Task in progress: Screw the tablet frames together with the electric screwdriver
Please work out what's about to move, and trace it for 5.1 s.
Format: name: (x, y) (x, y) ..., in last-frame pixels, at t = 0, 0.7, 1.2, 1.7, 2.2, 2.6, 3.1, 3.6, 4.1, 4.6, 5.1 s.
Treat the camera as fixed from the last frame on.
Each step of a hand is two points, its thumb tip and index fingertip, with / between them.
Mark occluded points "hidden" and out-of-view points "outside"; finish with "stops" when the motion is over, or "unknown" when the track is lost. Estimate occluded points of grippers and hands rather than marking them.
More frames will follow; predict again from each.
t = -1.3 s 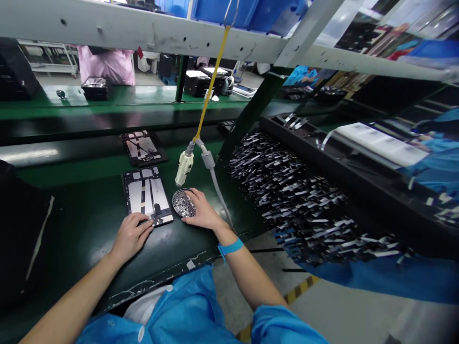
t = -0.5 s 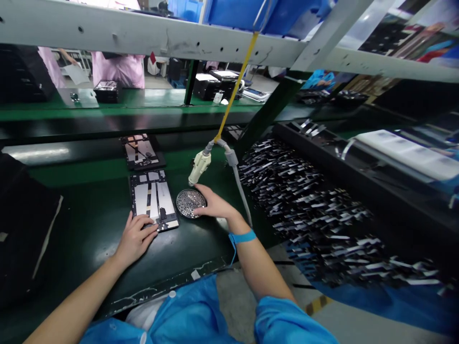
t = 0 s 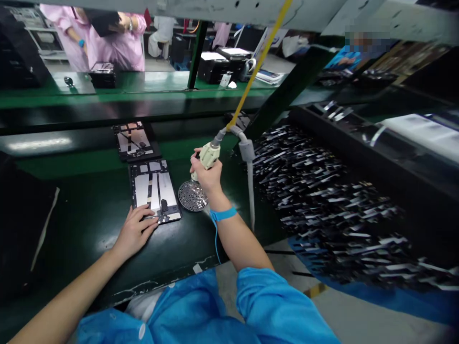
cream electric screwdriver: (207, 158) (194, 159) (194, 157) (153, 174) (149, 183) (151, 185) (186, 169) (209, 164) (217, 161) (204, 162) (200, 161)
black and silver tablet frame: (134, 140) (134, 140) (134, 140) (134, 140) (134, 140) (134, 140) (89, 141) (105, 143) (117, 145) (110, 148) (108, 149)
left hand: (154, 223)/(158, 221) (157, 220)/(161, 218) (157, 219)/(162, 217) (159, 217)/(163, 215) (158, 217)/(163, 215) (158, 216)/(164, 215) (91, 155)/(83, 149) unknown
right hand: (192, 156)/(195, 150) (190, 160)/(194, 154) (191, 160)/(196, 154) (167, 186)/(172, 175) (161, 197)/(165, 184) (160, 201)/(161, 190) (186, 178)/(190, 169) (189, 173)/(193, 165) (198, 165)/(201, 159) (191, 167)/(196, 161) (193, 166)/(198, 160)

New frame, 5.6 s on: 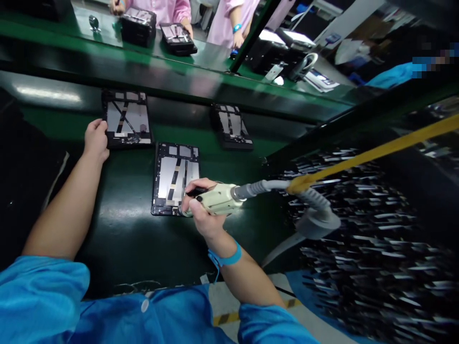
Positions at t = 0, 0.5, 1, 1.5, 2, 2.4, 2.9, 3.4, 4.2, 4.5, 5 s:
cream electric screwdriver: (217, 200) (196, 205) (255, 215) (395, 214) (395, 214) (395, 214) (288, 189) (294, 193) (357, 211) (308, 200) (300, 206)
black and silver tablet frame: (176, 179) (176, 179) (176, 179) (176, 179) (173, 159) (169, 113) stops
black and silver tablet frame: (127, 118) (128, 120) (127, 124) (119, 175) (109, 225) (134, 234) (175, 233) (178, 231) (179, 199) (178, 182) (178, 184)
left hand: (105, 121)/(102, 119) (107, 122)/(104, 119) (106, 128)/(104, 125) (91, 181)/(89, 174) (76, 231)/(74, 220) (106, 234)/(103, 219) (148, 238)/(149, 227) (164, 269)/(175, 265) (168, 234)/(175, 231) (172, 218)/(177, 215) (174, 223)/(180, 214)
right hand: (189, 200)/(193, 186) (184, 204)/(189, 190) (199, 195)/(204, 182) (238, 206)/(249, 204) (167, 193)/(167, 187) (169, 180)/(163, 176) (222, 179)/(245, 168) (224, 170)/(225, 167) (237, 172)/(241, 162) (232, 178)/(237, 171) (238, 187)/(246, 181)

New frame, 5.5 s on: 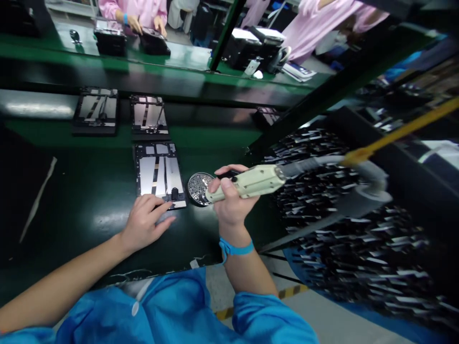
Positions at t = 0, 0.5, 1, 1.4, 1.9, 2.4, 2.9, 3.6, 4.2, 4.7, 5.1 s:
cream electric screwdriver: (252, 182) (114, 296) (212, 196) (235, 173) (230, 158) (225, 158) (227, 163) (188, 186) (231, 172) (233, 150) (233, 150)
black and silver tablet frame: (159, 176) (150, 182) (150, 182) (159, 178) (161, 175) (161, 175) (160, 175) (158, 173) (159, 175) (165, 176) (164, 177)
black and silver tablet frame: (149, 115) (149, 115) (149, 115) (149, 115) (149, 115) (149, 115) (149, 115) (149, 115) (149, 115) (149, 115) (73, 109)
left hand: (171, 216)/(173, 205) (135, 288)/(135, 293) (64, 305)/(55, 327) (156, 220)/(161, 215) (161, 211)/(168, 209) (161, 209)/(166, 206) (161, 210)/(167, 206) (160, 209)/(167, 204) (159, 210)/(166, 205) (151, 192)/(155, 186) (65, 123)/(50, 125)
right hand: (221, 177)/(228, 169) (167, 228)/(177, 202) unknown

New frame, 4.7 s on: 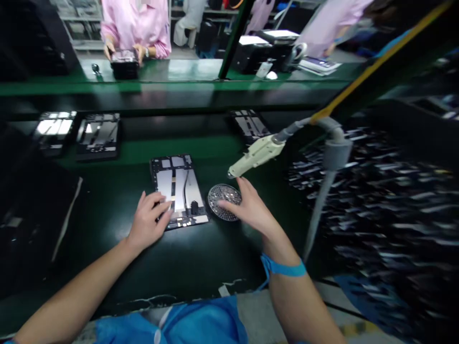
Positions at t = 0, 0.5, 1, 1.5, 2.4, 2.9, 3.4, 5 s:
round metal screw tray: (224, 202) (221, 201) (223, 203) (222, 198) hidden hidden (219, 194) (221, 203)
black and silver tablet frame: (99, 135) (88, 129) (95, 126) (108, 121) outside hidden hidden hidden
left hand: (166, 209)/(170, 202) (84, 146)/(71, 148) unknown
right hand: (217, 198)/(231, 175) (215, 208)/(221, 181) stops

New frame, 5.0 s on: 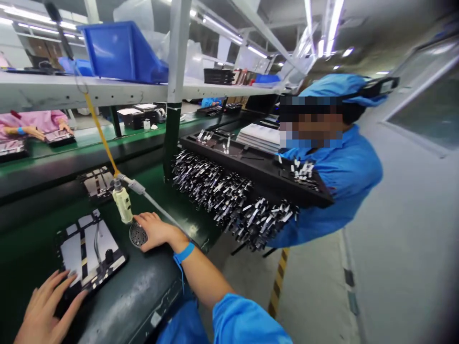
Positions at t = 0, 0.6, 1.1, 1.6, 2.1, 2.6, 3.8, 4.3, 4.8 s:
cream electric screwdriver: (123, 204) (117, 199) (124, 205) (130, 205) (133, 208) (131, 205) (127, 203) (125, 204) (87, 236)
black and silver tablet frame: (90, 252) (89, 250) (93, 251) (95, 248) (98, 245) (95, 244) (96, 245) (95, 245) (91, 245)
left hand: (84, 299)/(84, 273) (99, 290)/(103, 272) (99, 306)/(108, 280) (103, 292)/(108, 279) (103, 283)/(111, 273) (103, 284)/(109, 274) (103, 284)/(108, 271) (103, 281)/(107, 270) (105, 277)/(105, 275)
right hand: (143, 252)/(135, 216) (111, 211)/(116, 200) (120, 215)/(124, 205) (126, 213)/(130, 203) (130, 212)/(133, 203) (130, 207)/(132, 199) (126, 206)/(129, 198) (124, 208)/(127, 200) (94, 245)/(97, 232)

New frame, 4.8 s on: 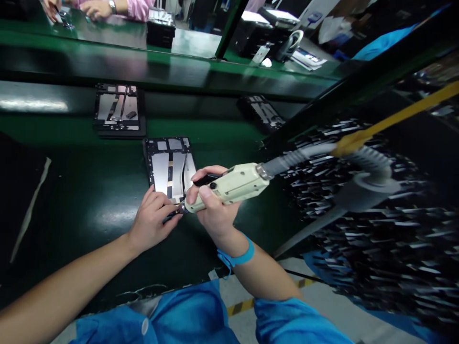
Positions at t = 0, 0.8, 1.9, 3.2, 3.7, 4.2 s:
cream electric screwdriver: (233, 185) (230, 186) (220, 201) (217, 185) (227, 175) (237, 166)
black and silver tablet frame: (172, 174) (171, 173) (167, 173) hidden hidden (140, 94)
black and silver tablet frame: (118, 109) (118, 109) (118, 109) hidden hidden (138, 154)
right hand: (200, 186)/(206, 172) (196, 188)/(204, 174) (185, 200)/(190, 186) (205, 189)/(202, 189) unknown

